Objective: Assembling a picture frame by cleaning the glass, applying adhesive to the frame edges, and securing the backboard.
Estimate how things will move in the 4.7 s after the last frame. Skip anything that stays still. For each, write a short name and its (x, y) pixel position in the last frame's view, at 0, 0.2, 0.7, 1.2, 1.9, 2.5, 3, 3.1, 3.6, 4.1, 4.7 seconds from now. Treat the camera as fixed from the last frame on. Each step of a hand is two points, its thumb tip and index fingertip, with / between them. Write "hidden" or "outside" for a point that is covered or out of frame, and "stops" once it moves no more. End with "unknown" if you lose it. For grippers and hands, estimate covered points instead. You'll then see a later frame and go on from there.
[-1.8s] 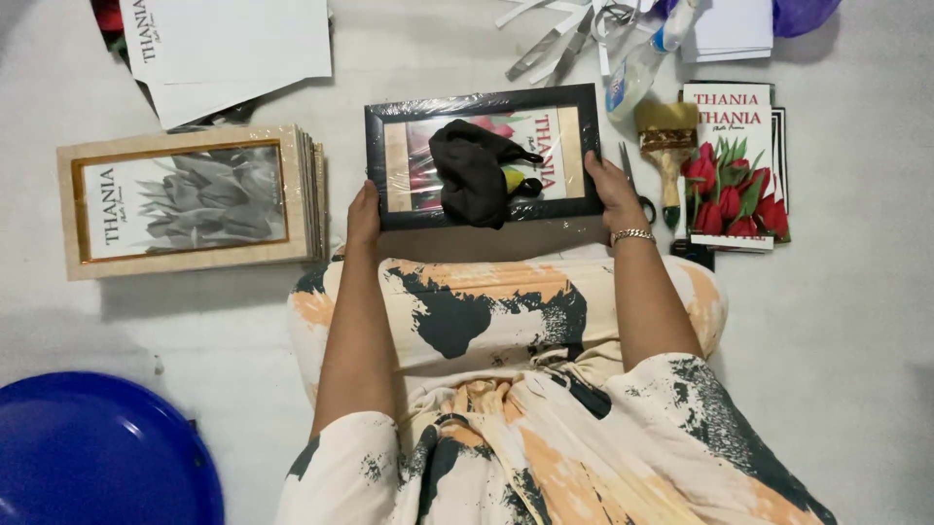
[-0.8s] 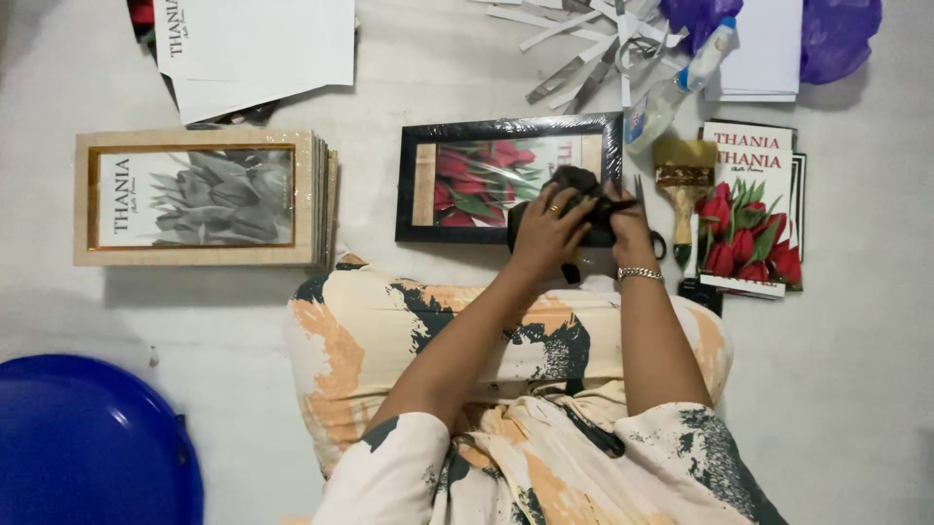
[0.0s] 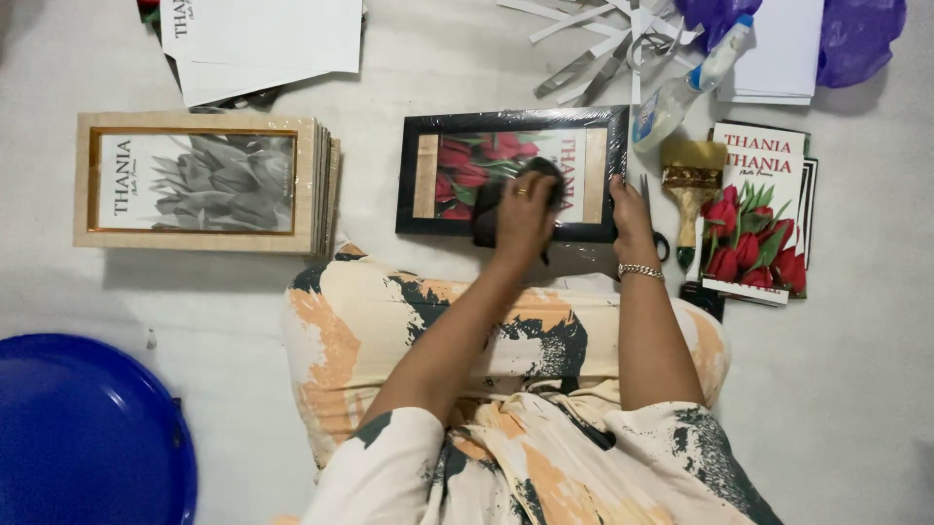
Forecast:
black cleaning cloth: (518, 201) (566, 212) (433, 190) (508, 175) (581, 173) (422, 160) (536, 170) (468, 174) (542, 198) (404, 212) (511, 213)
left hand: (548, 217)/(551, 180) (593, 234)/(611, 195) (455, 183)/(447, 159) (535, 176)/(544, 138) (609, 161)/(625, 127) (430, 133)/(414, 116) (562, 172)/(574, 140) (490, 163)/(493, 132) (564, 197)/(563, 164) (414, 213)/(431, 187) (532, 229)/(546, 213)

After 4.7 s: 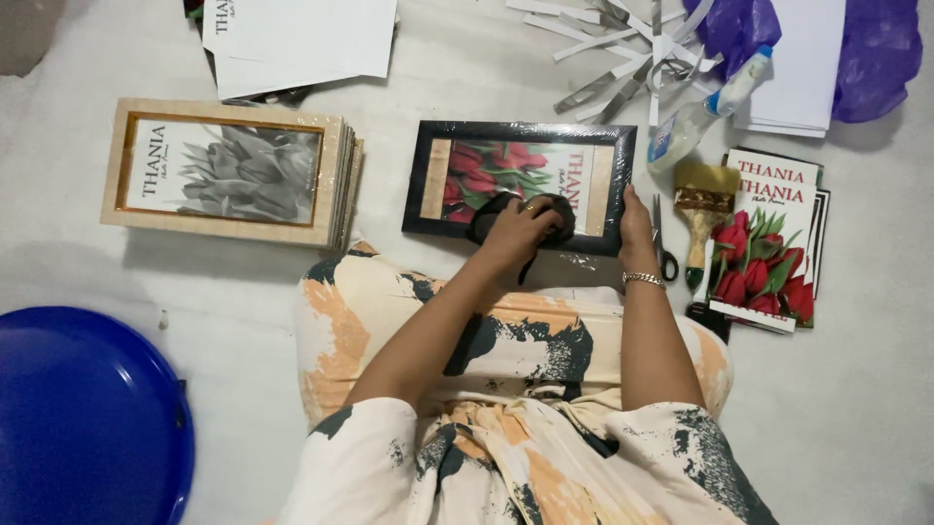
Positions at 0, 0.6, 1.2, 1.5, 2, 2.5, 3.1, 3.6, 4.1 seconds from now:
black cleaning cloth: (521, 220) (484, 217) (466, 204) (445, 201) (545, 188) (447, 173) (555, 157) (445, 178) (555, 200)
left hand: (541, 237)/(556, 222) (509, 229)/(517, 218) (486, 209)/(496, 194) (461, 199)/(466, 179) (571, 189)/(580, 164) (463, 159)/(452, 134) (583, 159)/(597, 133) (456, 161)/(442, 139) (580, 200)/(595, 173)

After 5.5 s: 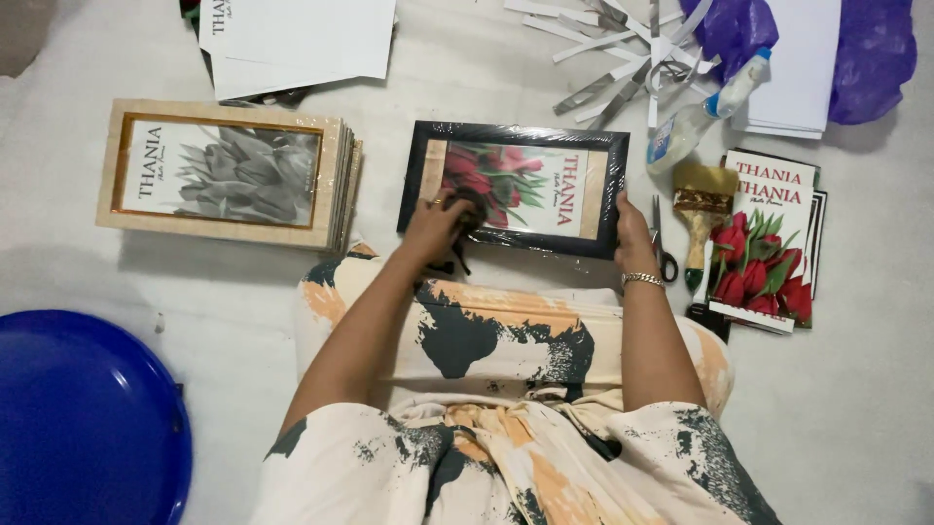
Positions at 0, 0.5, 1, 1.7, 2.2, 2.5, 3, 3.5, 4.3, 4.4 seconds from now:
black picture frame with wooden back: (515, 187) (525, 188) (533, 181) (545, 182) (542, 212) (537, 199) (534, 201) (524, 205) stops
black cleaning cloth: (444, 226) (372, 216) (379, 213) stops
left hand: (459, 228)/(470, 209) (397, 182)/(401, 165) (424, 193)/(412, 172) (425, 182)/(421, 164) (438, 213)/(424, 181) (423, 201)/(416, 182) (430, 206)/(431, 188) (435, 222)/(421, 196) (451, 227)/(417, 196) (448, 223)/(419, 197)
right hand: (628, 192)/(613, 194) (637, 194)/(626, 196) (659, 188)/(645, 185) (654, 205)/(654, 190) (689, 210)/(650, 212) (648, 228)/(657, 204) (630, 236)/(639, 210) (621, 242)/(620, 223) (714, 226)/(737, 224) (723, 218)/(751, 209)

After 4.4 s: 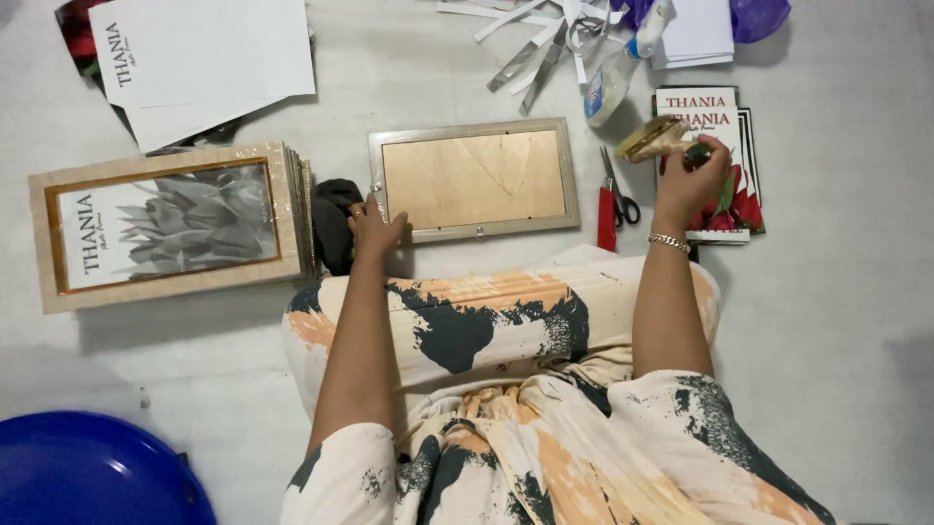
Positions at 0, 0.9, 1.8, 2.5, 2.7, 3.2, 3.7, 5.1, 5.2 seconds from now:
wide wooden paintbrush: (660, 141) (600, 176) (578, 80) (530, 198) (476, 203) (370, 175) (407, 166) (545, 201) (548, 191)
left hand: (406, 215)/(370, 195) (391, 200)/(361, 186) (394, 203)/(364, 184) (384, 197)/(364, 185) (370, 189)/(364, 182) stops
right hand: (673, 152)/(698, 138) (598, 177)/(595, 166) (570, 92)/(571, 77) (527, 205)/(538, 195) (471, 215)/(480, 200) (388, 181)/(397, 187) (406, 152)/(411, 142) (558, 203)/(545, 197) (556, 186)/(550, 179)

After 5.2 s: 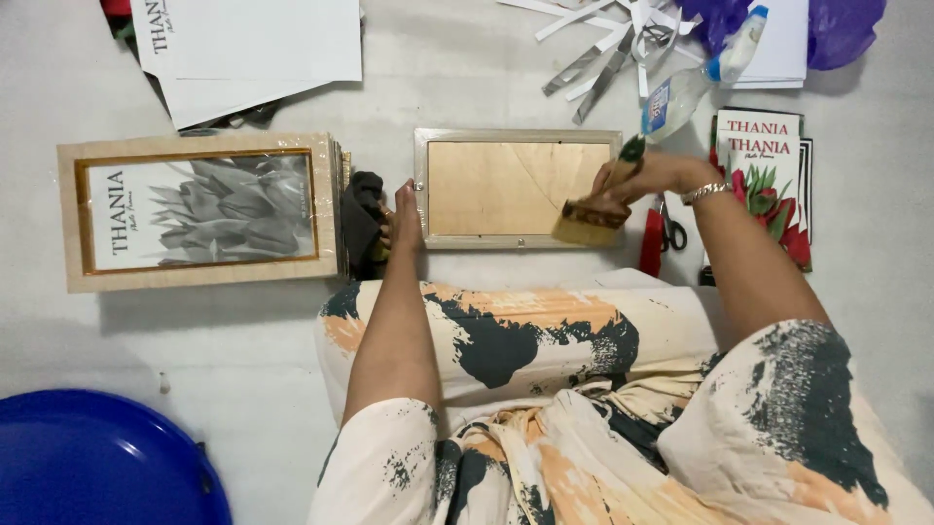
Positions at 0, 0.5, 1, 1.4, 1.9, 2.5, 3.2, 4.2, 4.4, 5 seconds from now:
wide wooden paintbrush: (600, 204) (549, 207) (509, 189) (528, 93) (487, 102) (458, 95) (473, 137) (489, 170) (605, 170) (470, 201)
right hand: (603, 200)/(596, 192) (555, 205)/(547, 197) (512, 191)/(504, 179) (527, 105)/(525, 95) (483, 118)/(484, 100) (460, 106)/(456, 97) (467, 122)/(471, 114) (491, 166)/(491, 151) (610, 165)/(610, 154) (470, 195)/(473, 182)

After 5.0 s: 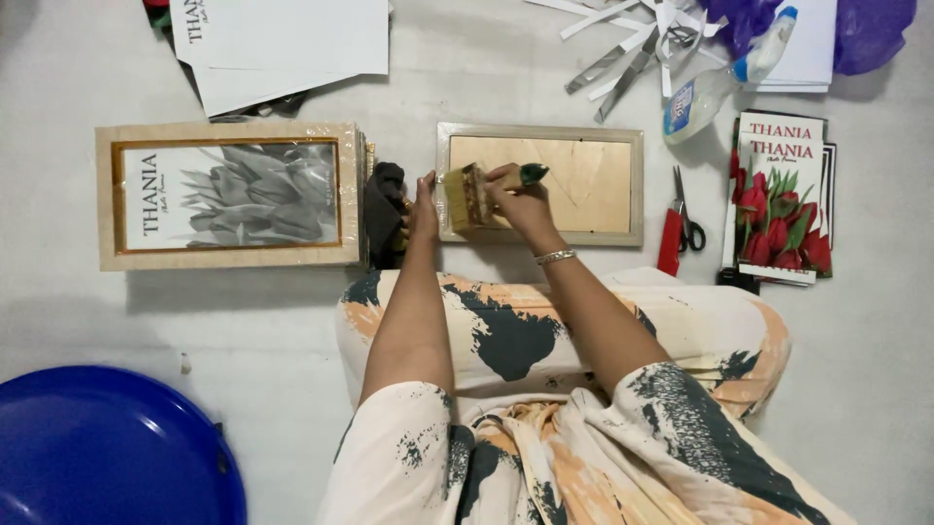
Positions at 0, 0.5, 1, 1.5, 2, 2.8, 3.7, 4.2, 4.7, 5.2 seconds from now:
wide wooden paintbrush: (485, 194) (607, 185) (532, 210) (637, 216) (621, 143) (547, 183) (485, 179) (539, 109) (729, 162) (708, 185)
right hand: (485, 187)/(488, 174) (601, 183)/(601, 172) (538, 206)/(534, 192) (644, 215)/(648, 188) (621, 141)/(631, 124) (549, 177)/(551, 169) (480, 171)/(487, 164) (542, 118)/(547, 107) (719, 198)/(713, 175) (720, 229)/(690, 198)

